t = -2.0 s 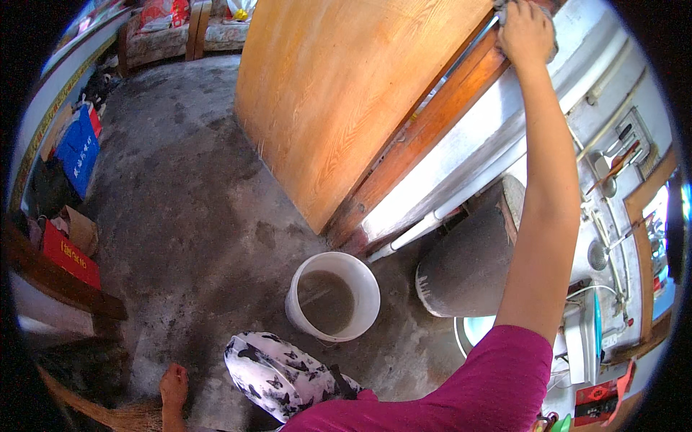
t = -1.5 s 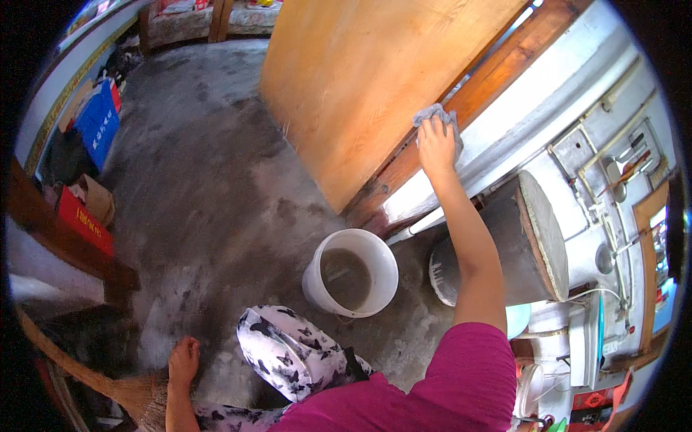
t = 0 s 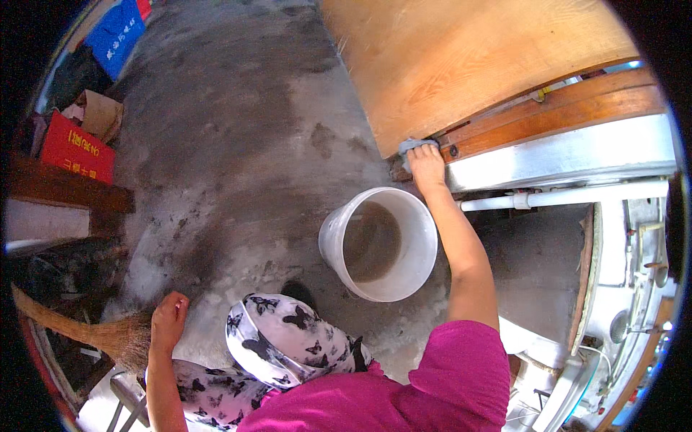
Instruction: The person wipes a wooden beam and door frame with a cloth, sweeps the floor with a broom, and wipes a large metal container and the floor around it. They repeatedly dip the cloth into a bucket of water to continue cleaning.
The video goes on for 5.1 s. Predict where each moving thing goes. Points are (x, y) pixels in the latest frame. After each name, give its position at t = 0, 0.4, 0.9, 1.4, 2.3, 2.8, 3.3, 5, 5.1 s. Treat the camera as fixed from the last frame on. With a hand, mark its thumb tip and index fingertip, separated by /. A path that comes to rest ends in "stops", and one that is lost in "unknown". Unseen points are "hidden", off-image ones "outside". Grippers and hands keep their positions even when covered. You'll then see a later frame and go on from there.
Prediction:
gray cleaning cloth: (416, 148) (496, 107) (412, 145) (230, 230) (233, 210) (238, 212) (261, 172) (564, 186) (553, 189)
white plastic water bucket: (378, 244) (378, 244) (378, 244) (378, 244) (421, 251) (435, 266) (431, 267) (447, 258) (447, 258)
left hand: (184, 304)/(182, 303) (189, 301)/(188, 300) (212, 249)/(210, 224) (211, 213)/(227, 203) (208, 187)/(229, 185) (210, 193)/(224, 188) (248, 161)/(261, 160) (468, 128)/(468, 132) (469, 129)/(468, 133)
right hand: (415, 157)/(416, 153) (498, 125)/(498, 108) (408, 148)/(423, 136) (362, 267)/(358, 263) (443, 288)/(442, 296) (466, 288)/(459, 295) (472, 277)/(463, 285) (557, 175)/(571, 193) (546, 179)/(560, 195)

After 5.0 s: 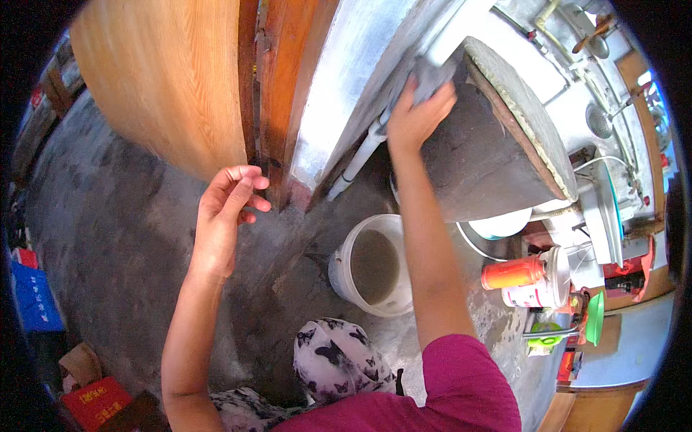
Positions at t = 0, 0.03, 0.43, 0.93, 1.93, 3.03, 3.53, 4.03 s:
gray cleaning cloth: (428, 78) (420, 94) (472, 58) (394, 109) (440, 79) (405, 83) (446, 83) (395, 142)
left hand: (248, 178)/(258, 173) (250, 178)/(260, 174) (269, 176)/(278, 175) (260, 171)/(269, 172) (254, 168)/(263, 169) stops
right hand: (409, 77)/(443, 77) (401, 93)/(433, 90) (475, 43)/(486, 41) (385, 127)/(410, 111) (448, 100)/(455, 77) (405, 96)/(412, 62) (437, 97)/(447, 66) (410, 151)/(387, 127)

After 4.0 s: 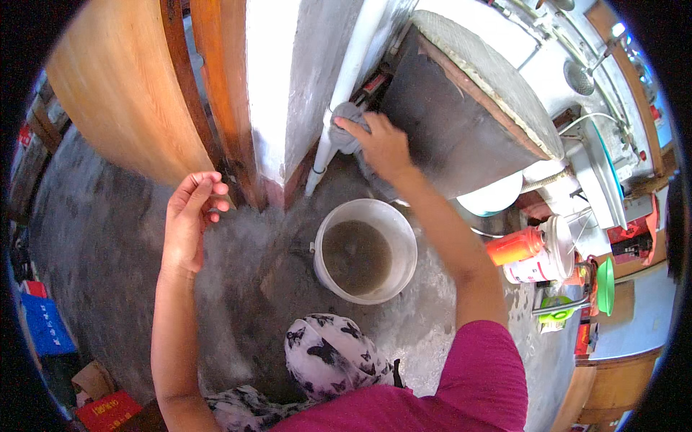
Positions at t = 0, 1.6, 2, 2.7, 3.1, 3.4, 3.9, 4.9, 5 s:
gray cleaning cloth: (348, 127) (381, 169) (460, 175) (408, 98) (498, 149) (484, 156) (387, 102) (512, 175) (494, 175)
white plastic water bucket: (364, 251) (364, 251) (364, 251) (364, 251) (364, 251) (367, 251) (365, 253) (345, 250) (348, 251)
left hand: (203, 177)/(215, 178) (227, 204)/(235, 206) (234, 197)/(242, 198) (250, 206)/(257, 206) (299, 233)/(297, 218) (334, 248)/(320, 221) (315, 248)/(309, 223) (293, 244)/(292, 223) (295, 246)/(293, 226)
right hand: (366, 134)/(337, 114) (389, 182)/(386, 172) (460, 191)/(454, 181) (413, 93)/(403, 78) (501, 171)/(491, 159) (492, 162)/(476, 142) (366, 110)/(363, 106) (528, 165)/(533, 159) (511, 158)/(523, 153)

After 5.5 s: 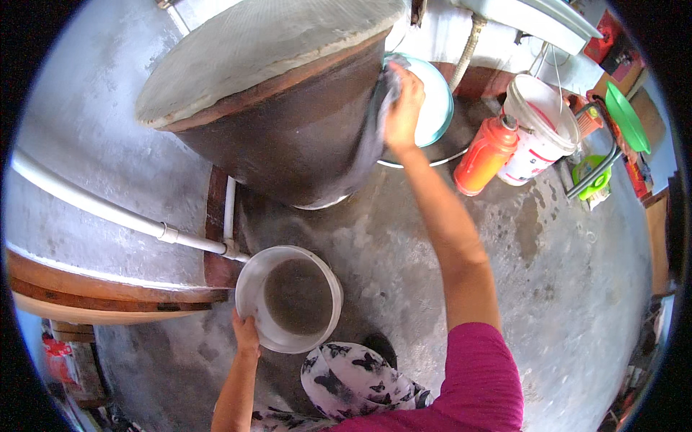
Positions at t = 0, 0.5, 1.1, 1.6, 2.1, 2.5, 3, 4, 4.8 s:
gray cleaning cloth: (376, 117) (384, 103) (400, 63) (356, 186) (396, 123) (347, 197) (370, 122) (371, 165) (406, 62)
left hand: (251, 318)/(245, 301) (247, 326)/(239, 309) (246, 331)/(235, 317) (245, 328)/(234, 314) (247, 329)/(238, 315) (248, 327)/(240, 313) (253, 326)/(246, 310) (255, 317)/(247, 299) (254, 327)/(246, 313)
right hand: (388, 94)/(386, 69) (382, 94)/(393, 82) (406, 44)/(398, 35) (364, 176)/(361, 170) (398, 120)/(396, 114) (360, 181)/(352, 180) (370, 126)/(386, 111) (384, 138)/(374, 135) (404, 30)/(393, 26)

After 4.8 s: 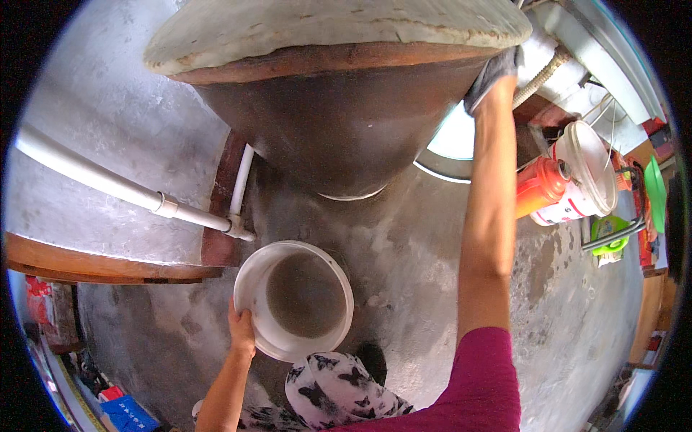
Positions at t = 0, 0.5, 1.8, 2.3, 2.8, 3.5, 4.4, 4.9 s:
gray cleaning cloth: (493, 73) (333, 178) (510, 75) (370, 203) (354, 225) (416, 195) (315, 163) (344, 187)
white plastic water bucket: (294, 301) (290, 296) (304, 289) (298, 295) (297, 298) (304, 292) (285, 303) (287, 306)
left hand: (248, 310)/(242, 292) (245, 309)/(240, 291) (255, 301)/(253, 281) (250, 305)/(245, 285) (248, 310)/(244, 294) (253, 304)/(250, 292) (236, 311)/(239, 297) (238, 313)/(236, 301)
right hand: (504, 39)/(489, 29) (323, 196)/(306, 187) (509, 68)/(518, 62) (374, 178)/(367, 171) (355, 203)/(344, 200) (394, 194)/(393, 154) (329, 131)/(277, 119) (349, 204)/(331, 200)

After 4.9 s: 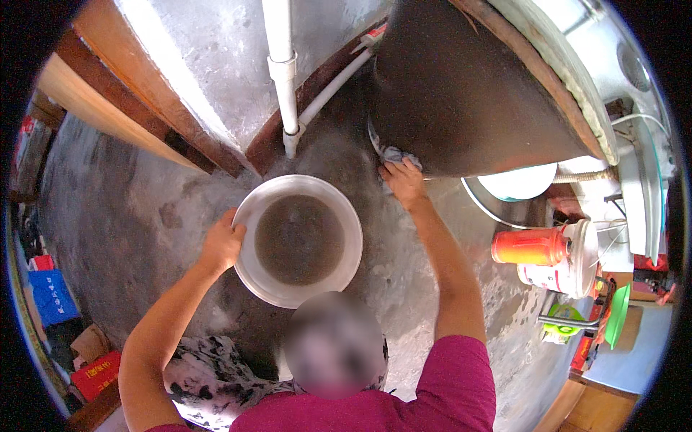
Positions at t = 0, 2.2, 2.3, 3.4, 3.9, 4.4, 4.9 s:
gray cleaning cloth: (398, 159) (363, 89) (361, 102) (445, 184) (334, 134) (377, 72) (350, 187)
white plastic water bucket: (296, 241) (316, 253) (316, 255) (308, 248) (305, 238) (311, 236) (317, 235)
left hand: (240, 227)/(240, 213) (244, 229)/(241, 215) (243, 230)/(240, 217) (247, 222)/(244, 208) (243, 220)/(240, 209) (249, 218)/(246, 207) (248, 199)/(250, 204)
right hand: (394, 175)/(379, 163) (356, 99)/(357, 90) (353, 113)/(356, 106) (470, 175)/(462, 166) (361, 141)/(357, 128) (359, 82)/(362, 78) (355, 161)/(360, 147)

